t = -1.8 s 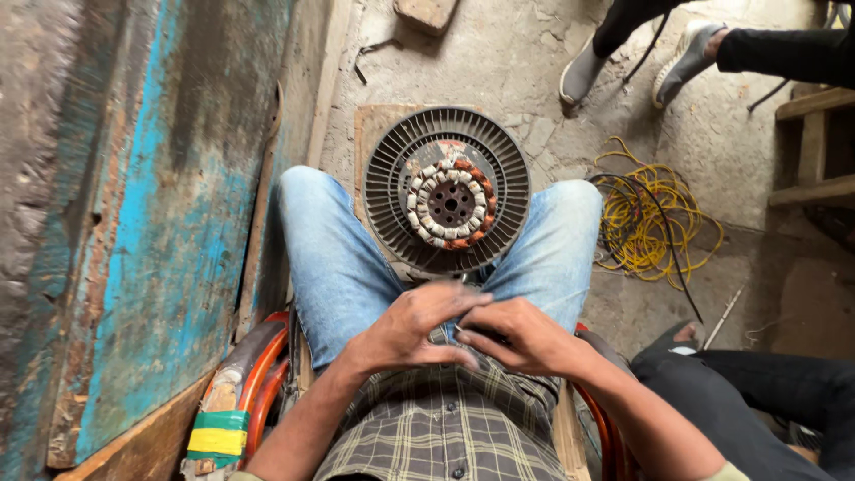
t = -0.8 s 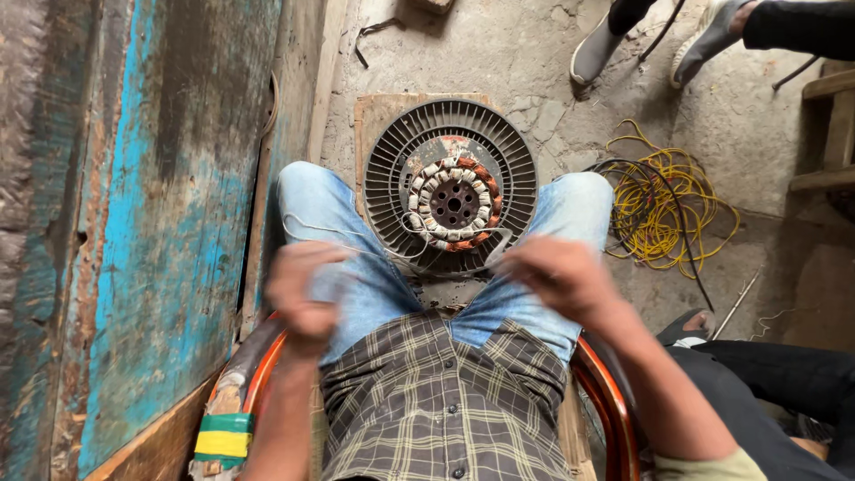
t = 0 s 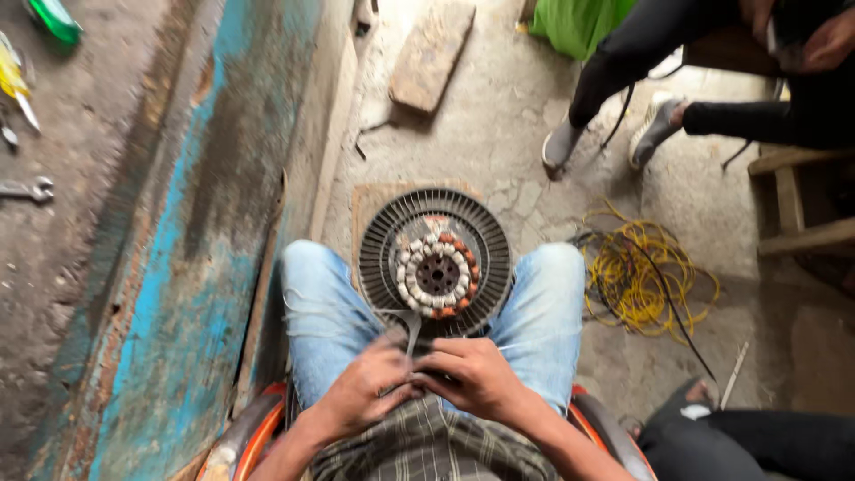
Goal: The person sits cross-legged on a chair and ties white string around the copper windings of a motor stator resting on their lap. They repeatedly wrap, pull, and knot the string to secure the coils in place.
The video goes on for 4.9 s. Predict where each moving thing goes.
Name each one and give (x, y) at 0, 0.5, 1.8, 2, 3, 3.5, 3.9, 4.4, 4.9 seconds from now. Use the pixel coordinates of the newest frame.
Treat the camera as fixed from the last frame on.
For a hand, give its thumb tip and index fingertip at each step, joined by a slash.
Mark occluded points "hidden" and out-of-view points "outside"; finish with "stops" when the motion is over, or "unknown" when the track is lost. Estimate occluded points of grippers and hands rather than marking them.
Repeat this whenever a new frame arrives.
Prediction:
white string: (381, 314) (332, 312) (351, 329) (354, 326) (333, 323) (317, 302) stops
left hand: (411, 391)/(415, 369) (426, 390)/(426, 349) (434, 414)/(437, 408) (448, 429)/(450, 418) (424, 342)/(430, 332) (421, 320)/(420, 323) (419, 321)/(410, 311) (418, 322)/(411, 317) (406, 311)/(403, 301)
right hand: (424, 383)/(426, 370) (448, 376)/(443, 367) (545, 286)/(551, 276) (541, 285)/(542, 274) (450, 343)/(449, 331) (445, 321)/(451, 311) (445, 293)/(452, 289) (447, 295)/(455, 292) (440, 271)/(440, 264)

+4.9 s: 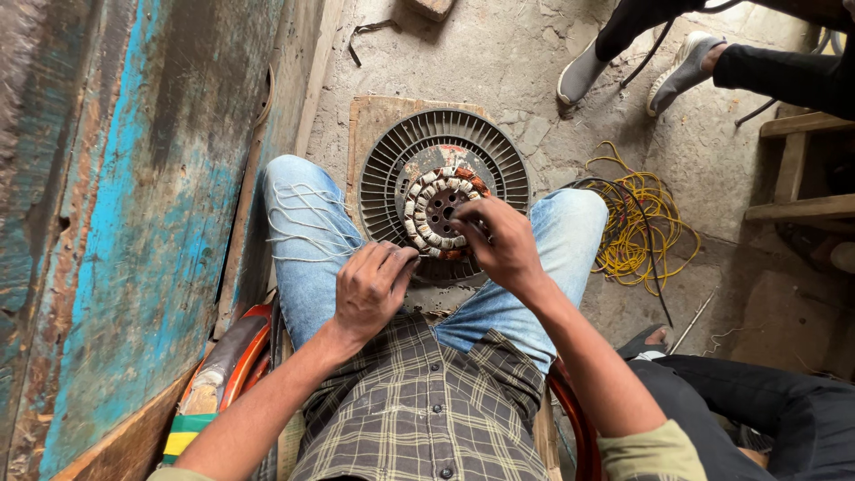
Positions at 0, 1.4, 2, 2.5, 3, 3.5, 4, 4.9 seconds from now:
white string: (318, 234) (312, 230) (316, 229) (317, 230) (319, 228) (434, 299) (420, 282) (468, 259)
left hand: (414, 262)/(412, 252) (407, 256)/(409, 242) (425, 263)/(433, 253) (447, 298)/(446, 287) (453, 350)/(455, 341) (454, 309)/(459, 309) (423, 310)/(435, 314) (436, 290)/(440, 302)
right hand: (456, 225)/(458, 217) (446, 226)/(450, 216) (448, 227)/(457, 219) (457, 253)/(460, 238) (446, 299)/(444, 281) (418, 400)/(397, 377) (455, 309)/(454, 278) (743, 268)/(735, 244)

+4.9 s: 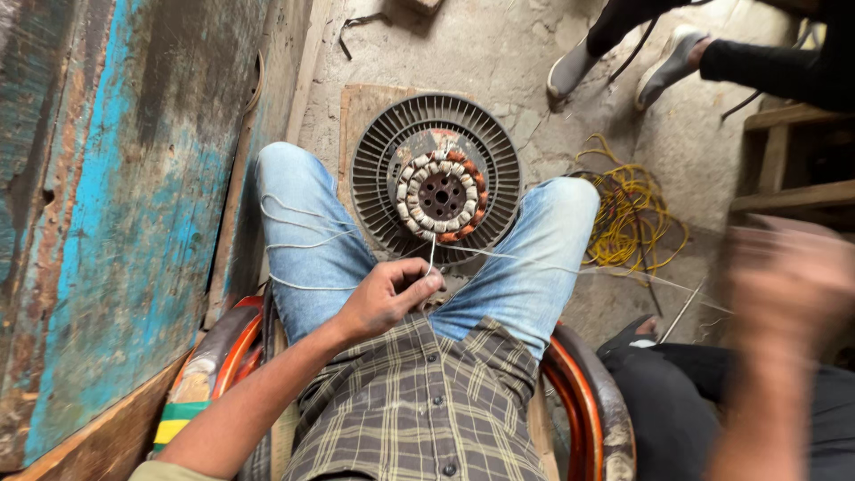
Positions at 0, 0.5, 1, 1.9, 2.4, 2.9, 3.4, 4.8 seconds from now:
white string: (468, 251) (459, 246) (470, 257) (519, 247) (500, 246) (490, 245) (446, 199) (470, 306)
left hand: (436, 282)/(440, 294) (433, 280)/(437, 292) (436, 286)/(439, 296) (426, 274)/(433, 289) (432, 281)/(440, 295) (421, 228)/(426, 210) (422, 249)/(429, 229) (415, 237)/(439, 230)
right hand: (739, 262)/(731, 238) (585, 254)/(572, 251) (676, 237)/(669, 225) (756, 203)/(752, 200) (441, 276)/(435, 253) (444, 260)/(445, 255) (448, 225)/(456, 222) (531, 413)/(518, 426)

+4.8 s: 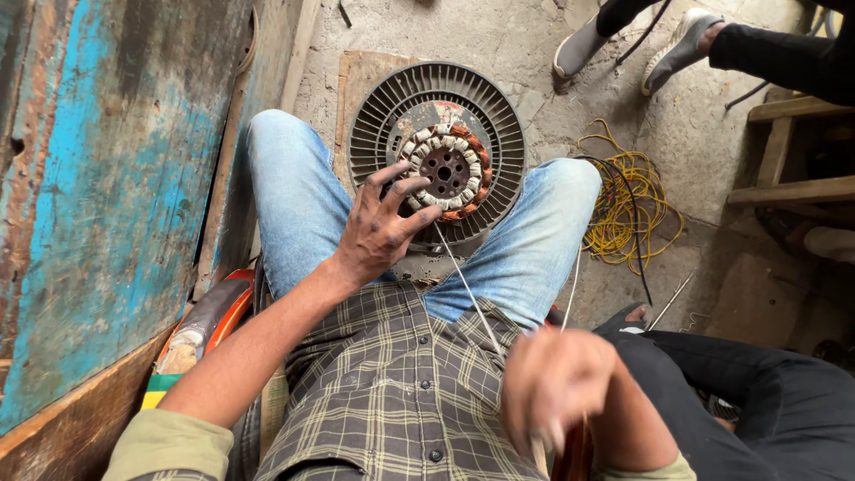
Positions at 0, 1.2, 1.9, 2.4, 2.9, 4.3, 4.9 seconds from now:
white string: (470, 294) (476, 260) (427, 241) (452, 266) (404, 178) (358, 198) (333, 165)
left hand: (413, 219)/(438, 214) (427, 221)/(440, 217) (429, 292)/(436, 272) (426, 305)/(431, 255) (327, 203)/(310, 171) (426, 293)/(441, 287) (414, 301)/(440, 290)
right hand: (529, 406)/(514, 418) (448, 278)/(447, 292) (468, 287)/(467, 291) (456, 295)/(454, 284) (545, 224)/(542, 224) (461, 295)/(465, 282) (461, 292)/(463, 281)

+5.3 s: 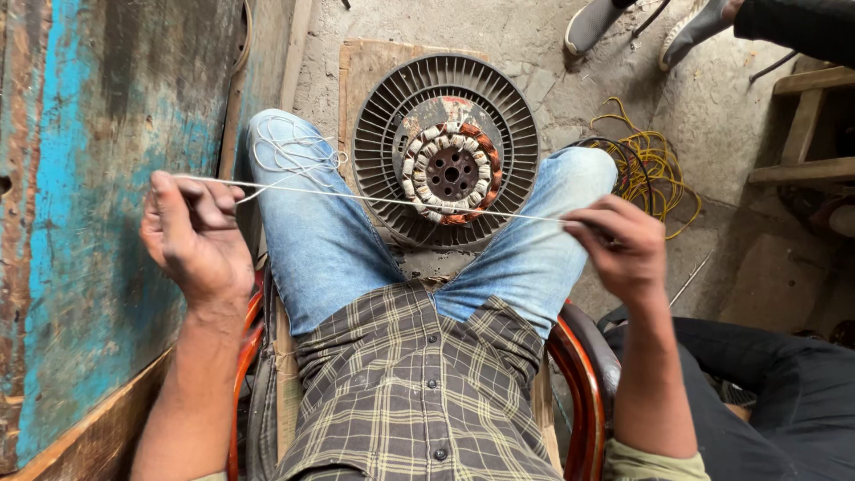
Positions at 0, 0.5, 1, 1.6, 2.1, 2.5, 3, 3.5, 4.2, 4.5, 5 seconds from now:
white string: (381, 200) (438, 259) (446, 297) (328, 172) (321, 177) (319, 164) (315, 159) (311, 157) stops
left hand: (164, 183)/(212, 205) (296, 312)/(277, 326) (367, 334)/(346, 328) (408, 256)/(412, 238) (425, 265)/(426, 253) (440, 252)/(438, 241) (439, 256)/(437, 248) (433, 244)/(425, 221) stops
right hand: (562, 228)/(566, 217) (653, 182)/(659, 175) (744, 177)/(745, 168) (551, 235)/(555, 203) (469, 260)/(459, 241) (467, 255)/(468, 239) (463, 239)/(477, 228) (476, 208)/(489, 205) (467, 220)/(479, 216) (476, 213)/(483, 206) (464, 187)/(467, 178)

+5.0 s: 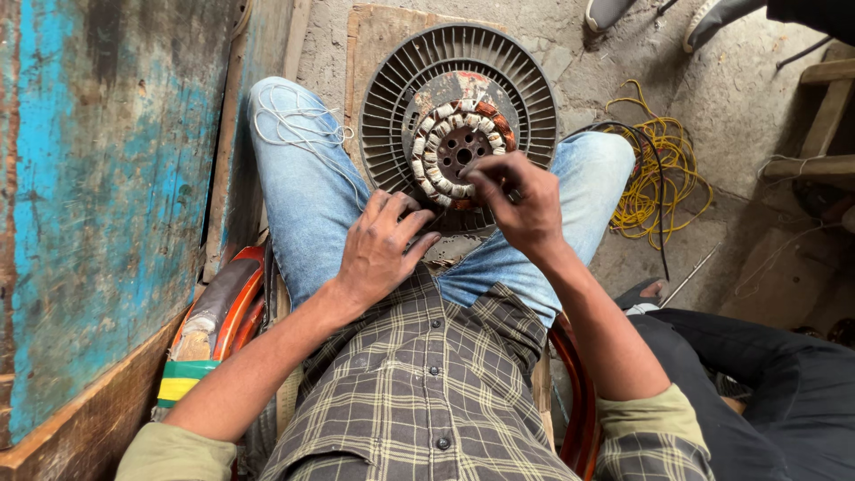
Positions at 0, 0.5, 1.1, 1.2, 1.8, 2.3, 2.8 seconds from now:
left hand: (434, 236)/(428, 217) (439, 244)/(433, 234) (417, 218)/(422, 212) (421, 229)/(433, 222) (434, 235)/(440, 224) (442, 243)/(444, 232) (455, 290)/(459, 285)
right hand: (474, 178)/(477, 169) (453, 194)/(458, 182) (454, 203)/(451, 187) (452, 201)/(450, 188) (450, 198)/(452, 184) (454, 199)/(456, 169) (487, 220)/(484, 201)

